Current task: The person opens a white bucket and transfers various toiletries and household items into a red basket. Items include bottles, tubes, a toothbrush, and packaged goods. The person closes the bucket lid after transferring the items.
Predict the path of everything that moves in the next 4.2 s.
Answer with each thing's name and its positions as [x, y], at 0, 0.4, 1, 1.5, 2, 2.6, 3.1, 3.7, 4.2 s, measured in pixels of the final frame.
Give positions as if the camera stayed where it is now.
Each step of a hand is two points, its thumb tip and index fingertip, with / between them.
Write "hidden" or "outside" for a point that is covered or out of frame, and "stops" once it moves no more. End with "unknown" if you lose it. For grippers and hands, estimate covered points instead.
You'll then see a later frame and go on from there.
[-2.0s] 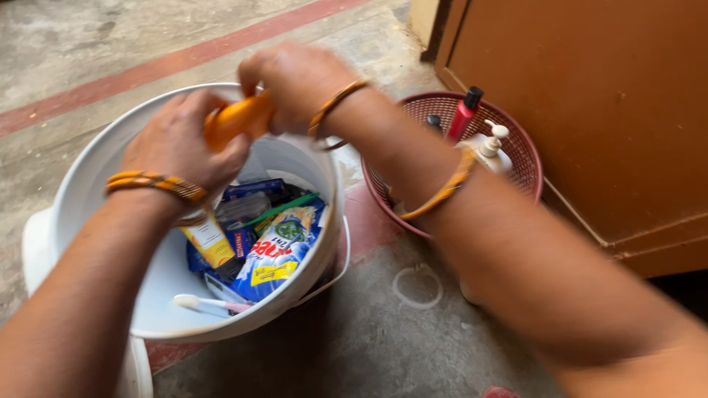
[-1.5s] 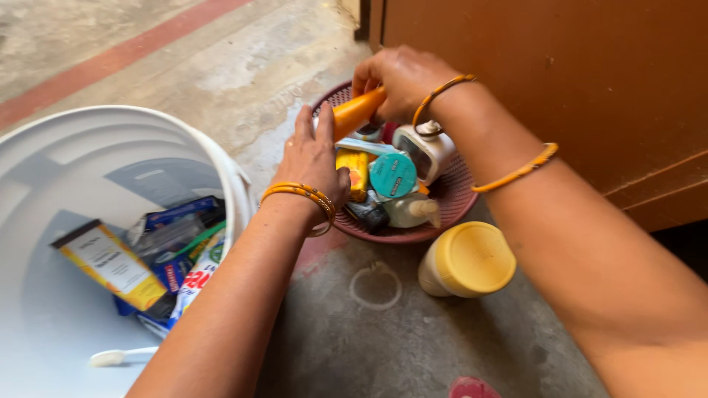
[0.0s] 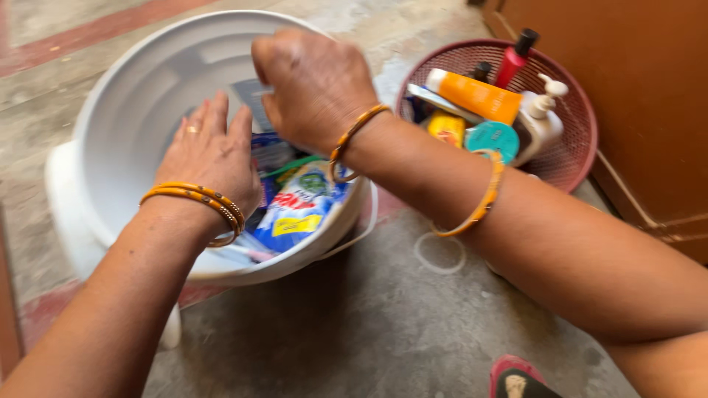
white and yellow tube with black cap: [220, 173] [220, 173] [220, 173] [212, 177] [214, 178] [206, 135] [364, 35] [460, 94] [442, 96]
left hand: [251, 161]/[243, 107] [199, 201]/[183, 156] [195, 197]/[196, 178] [198, 191]/[207, 172] [193, 179]/[197, 149] [161, 92]/[160, 97] [312, 2]/[309, 10] [438, 147]/[442, 104] [423, 163]/[422, 119]
right hand: [272, 97]/[276, 78] [195, 156]/[205, 122] [213, 199]/[221, 179] [203, 205]/[228, 178] [190, 191]/[217, 165] [159, 104]/[184, 111] [349, 14]/outside [441, 99]/[454, 104] [440, 100]/[442, 96]

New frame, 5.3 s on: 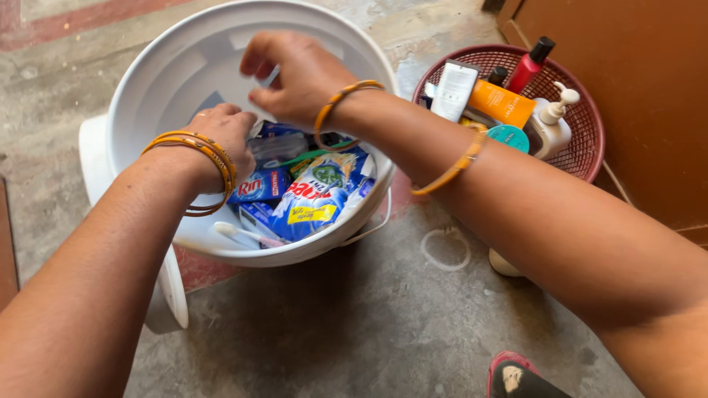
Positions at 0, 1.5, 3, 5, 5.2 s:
green toothbrush: [319, 154] [319, 154] [319, 154] [585, 92] [573, 125]
left hand: [246, 152]/[256, 119] [237, 177]/[228, 154] [238, 182]/[231, 168] [452, 85]/[477, 56] [496, 120]/[526, 81]
right hand: [258, 94]/[254, 73] [275, 176]/[258, 145] [267, 178]/[266, 168] [492, 60]/[474, 70] [549, 95]/[533, 100]

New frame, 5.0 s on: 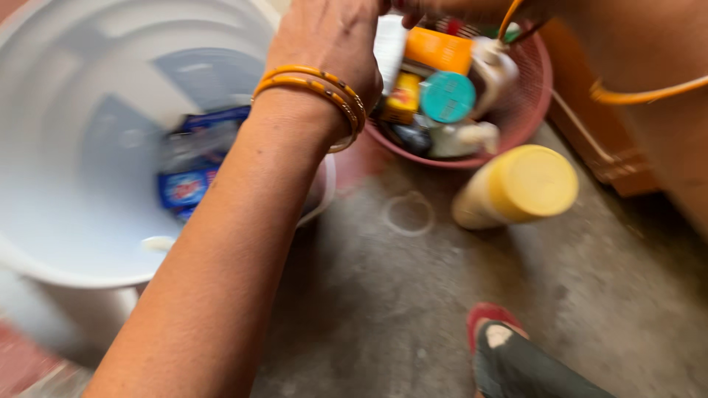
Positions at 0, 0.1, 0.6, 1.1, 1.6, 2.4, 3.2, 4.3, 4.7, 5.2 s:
green toothbrush: [503, 33] [503, 72] [484, 105] hidden hidden hidden hidden hidden hidden hidden
pink and white toothbrush: [161, 243] [161, 243] [161, 243] [161, 243] [161, 243] [161, 243] [183, 22] [478, 99] stops
left hand: [358, 45]/[380, 6] [420, 78]/[445, 28] [428, 127]/[450, 80] [185, 163]/[194, 136] [124, 212]/[132, 208] [125, 168]/[101, 135] [188, 87]/[190, 61] [431, 95]/[433, 69] [223, 71]/outside [96, 143]/[113, 119]
right hand: [394, 9]/[380, 24] [471, 42]/[458, 50] [498, 100]/[499, 90] unknown

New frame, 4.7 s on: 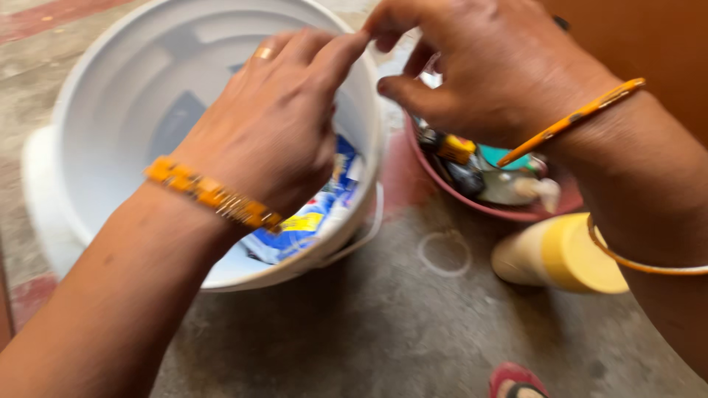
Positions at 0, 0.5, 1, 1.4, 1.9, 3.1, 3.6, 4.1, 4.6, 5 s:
thin metal tongue cleaner: [308, 251] [308, 251] [308, 251] [308, 251] [308, 251] [284, 72] [568, 89] [559, 124] [604, 169] [604, 169]
left hand: [320, 112]/[357, 34] [171, 159]/[190, 135] [171, 166]/[182, 135] [178, 180]/[192, 160] [181, 177]/[193, 170] [188, 81]/[227, 52] [527, 117]/[559, 76] [523, 161]/[554, 129] [446, 127]/[484, 88] [256, 172]/[278, 133]
right hand: [391, 88]/[383, 42] [223, 143]/[215, 128] [234, 89]/[214, 97] [270, 88]/[250, 92] [287, 191]/[301, 180] [292, 85]/[298, 67] [585, 89]/[573, 74] [574, 137]/[575, 117] [531, 107]/[536, 66] [303, 152]/[280, 103]

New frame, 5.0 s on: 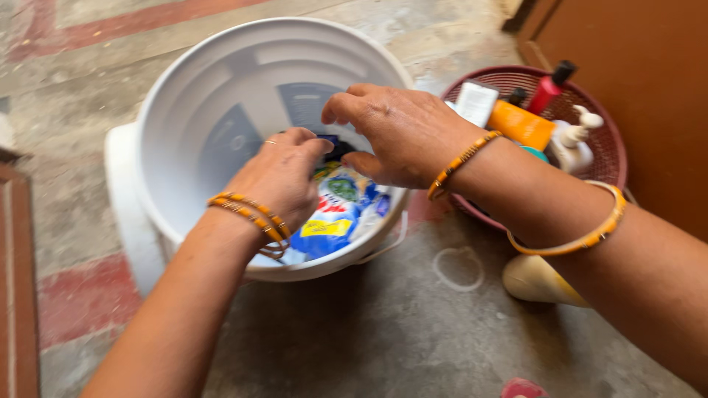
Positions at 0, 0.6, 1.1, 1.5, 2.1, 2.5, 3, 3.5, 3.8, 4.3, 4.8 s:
blue and white Wheel detergent bag: [330, 210] [330, 210] [337, 215] [318, 194] [280, 61] [261, 64] [384, 61] [565, 113] [521, 134] [518, 116] [544, 99]
left hand: [308, 177]/[326, 146] [308, 210]/[304, 198] [290, 211]/[288, 204] [271, 174]/[262, 160] [317, 160]/[246, 80] [273, 90]/[276, 64] [402, 115]/[406, 71] [507, 134]/[501, 106] [502, 166]/[480, 157] [492, 173]/[478, 150] [513, 139]/[501, 121]
right hand: [352, 162]/[336, 122] [328, 241]/[335, 210] [334, 252]/[328, 236] [319, 201]/[317, 180] [289, 24]/[286, 25] [220, 32]/[240, 11] [520, 87]/[481, 67] [692, 62]/[640, 46] [585, 89]/[579, 76] [574, 52]/[582, 15] [618, 29]/[628, 6]

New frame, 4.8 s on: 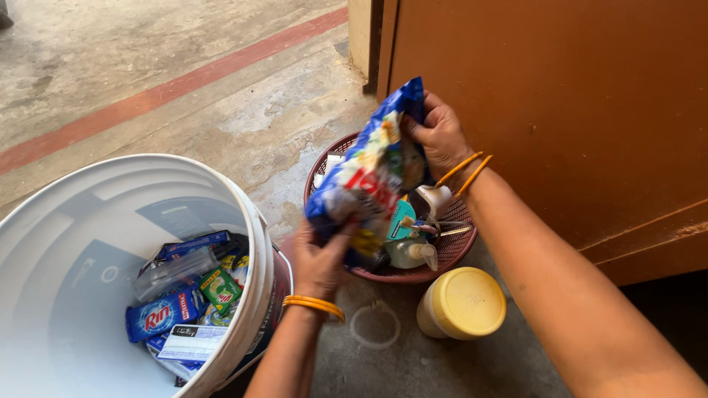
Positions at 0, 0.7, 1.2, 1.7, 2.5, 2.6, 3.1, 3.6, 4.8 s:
blue and white Wheel detergent bag: [371, 177] [364, 203] [380, 204] stops
tall cream jar with yellow lid: [459, 304] [459, 304] [459, 304] [459, 304] [476, 309] [491, 311] [548, 256] [557, 225] [525, 191]
left hand: [349, 223]/[339, 206] [357, 242]/[314, 225] [383, 256]/[361, 216] [450, 327]/[444, 270] [492, 350]/[461, 267] [509, 354]/[474, 266] [419, 233]/[394, 200] [395, 243]/[403, 198] [395, 208]/[352, 166]
right hand: [399, 115]/[399, 97] [384, 142]/[390, 122] [408, 162]/[408, 134] [488, 347]/[507, 249] [451, 339]/[465, 308] [462, 341]/[476, 309] [507, 288]/[530, 253] [517, 253]/[541, 215] [488, 220]/[510, 180]

